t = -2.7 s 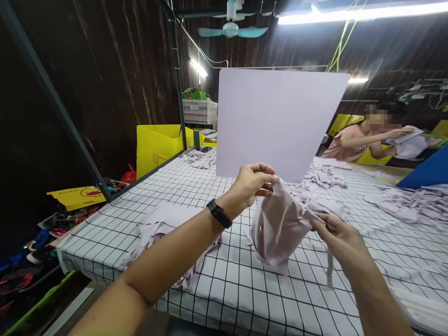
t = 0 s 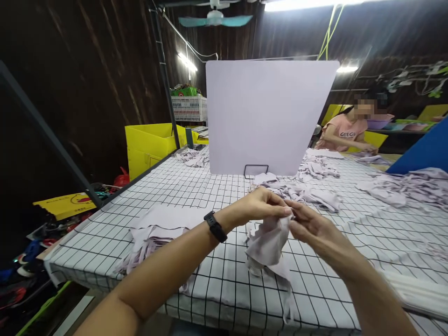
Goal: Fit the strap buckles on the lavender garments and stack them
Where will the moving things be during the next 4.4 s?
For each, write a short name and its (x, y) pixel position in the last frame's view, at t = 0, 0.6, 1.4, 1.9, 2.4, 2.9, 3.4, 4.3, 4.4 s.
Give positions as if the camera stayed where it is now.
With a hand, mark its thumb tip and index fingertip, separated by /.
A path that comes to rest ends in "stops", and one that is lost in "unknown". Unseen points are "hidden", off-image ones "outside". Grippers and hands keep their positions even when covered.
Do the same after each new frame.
lavender strappy garment: (270, 243) (284, 242) (328, 251) outside (323, 322) (273, 251) (270, 250) (270, 254) (270, 255)
left hand: (299, 215)/(284, 224) (287, 233)/(289, 208) (246, 219)/(238, 218) (221, 324)/outside (243, 259)/(252, 253) (233, 224)/(240, 224) (298, 288)/(300, 271) (324, 303)/(323, 280) (323, 302)/(323, 280)
right hand: (286, 218)/(278, 203) (297, 216)/(303, 226) (423, 221)/(423, 232) unknown

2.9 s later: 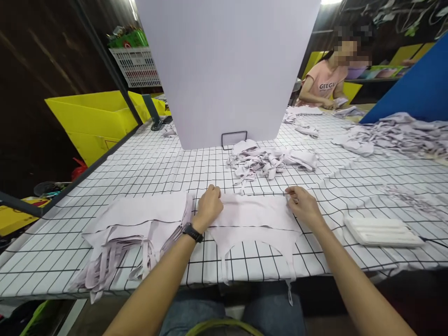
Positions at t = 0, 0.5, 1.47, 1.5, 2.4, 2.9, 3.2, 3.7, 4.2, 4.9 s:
small orange-handled tool: hidden hidden hidden hidden hidden (299, 274) (296, 254) (290, 243) stops
left hand: (212, 201)/(220, 199) (278, 251)/(279, 234) (300, 258)/(300, 236) (299, 257)/(301, 236) (277, 267)/(290, 268) (270, 233)/(270, 232) (272, 225)/(274, 230) (276, 224)/(276, 232) (277, 225)/(275, 235) (277, 227)/(274, 237)
right hand: (290, 200)/(286, 194) (324, 244)/(316, 238) outside outside (317, 294)/(302, 285) (290, 251)/(286, 255) (287, 231)/(286, 244) (281, 222)/(285, 237) stops

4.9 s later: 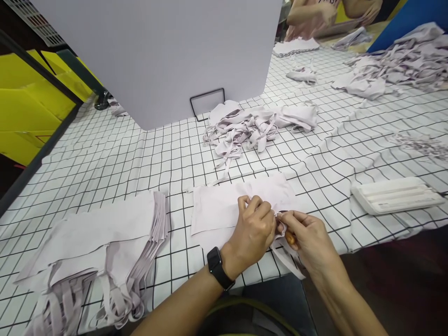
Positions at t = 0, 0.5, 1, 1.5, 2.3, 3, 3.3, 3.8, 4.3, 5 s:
lavender strappy garment: (242, 205) (242, 207) (244, 209) (241, 217) (237, 231) (238, 247) (234, 240) (237, 224) (239, 217) (243, 213)
small orange-handled tool: (290, 237) (301, 245) hidden hidden hidden outside hidden hidden hidden (243, 260)
left hand: (273, 215)/(270, 227) (275, 219)/(271, 230) (271, 217)/(270, 227) (227, 241)/(236, 233) (223, 274)/(221, 255) (218, 289)/(225, 279) (237, 330)/(241, 331) (231, 298)/(236, 305) (232, 271)/(231, 283) (231, 224)/(234, 227)
right hand: (274, 212)/(281, 227) (276, 224)/(296, 240) (283, 236)/(297, 248) (277, 305)/(273, 301) outside outside/(250, 325) (251, 329)/(233, 277) (238, 299)/(226, 284) (239, 280)/(234, 275) (234, 234)/(241, 242)

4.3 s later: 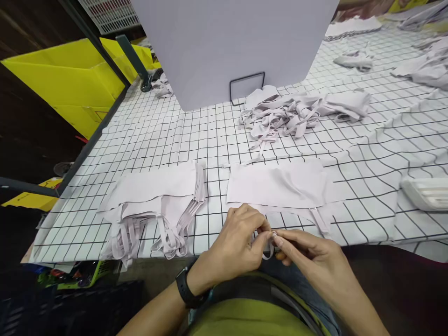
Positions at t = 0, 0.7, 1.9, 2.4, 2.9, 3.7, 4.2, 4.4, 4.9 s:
left hand: (268, 232)/(267, 239) (264, 198)/(267, 201) (267, 201)/(267, 209) (266, 205)/(266, 212) (258, 210)/(263, 217) (239, 176)/(242, 172) (237, 179)/(236, 177) (234, 176)/(232, 179) (232, 174)/(232, 174)
right hand: (276, 238)/(268, 236) (275, 199)/(276, 212) (272, 197)/(278, 207) (268, 197)/(277, 212) (265, 209)/(276, 228) (323, 162)/(323, 165) (309, 163)/(311, 168) (322, 157)/(324, 161) (313, 164)/(314, 156)

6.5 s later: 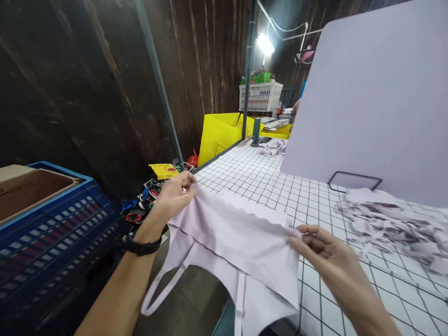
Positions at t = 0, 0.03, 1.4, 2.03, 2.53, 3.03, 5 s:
lavender strappy garment: (234, 247) (234, 244) (236, 211) stops
lavender strappy garment: hidden hidden (437, 258) outside (420, 262) outside hidden
left hand: (191, 191)/(195, 186) (195, 192)/(198, 188) (437, 239)/(432, 228) outside/(446, 288) outside outside (377, 305)/(369, 276)
right hand: (288, 239)/(290, 232) (285, 235)/(287, 231) outside outside outside outside unknown

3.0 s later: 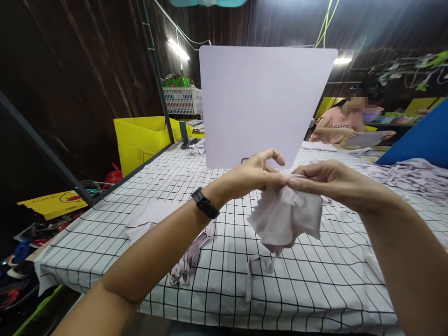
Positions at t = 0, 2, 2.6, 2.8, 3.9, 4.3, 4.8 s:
lavender strappy garment: (286, 215) outside (276, 253) (268, 252) (263, 248) (264, 252) (272, 250)
left hand: (302, 185)/(288, 169) (234, 244)/(235, 228) (283, 244)/(289, 241) (299, 261)/(303, 253) (315, 286)/(317, 265) (318, 283)/(326, 268) (318, 305)/(320, 312)
right hand: (291, 183)/(289, 194) (399, 308)/(397, 288) (321, 239)/(319, 234) (325, 289)/(328, 307) outside outside (316, 311)/(306, 315)

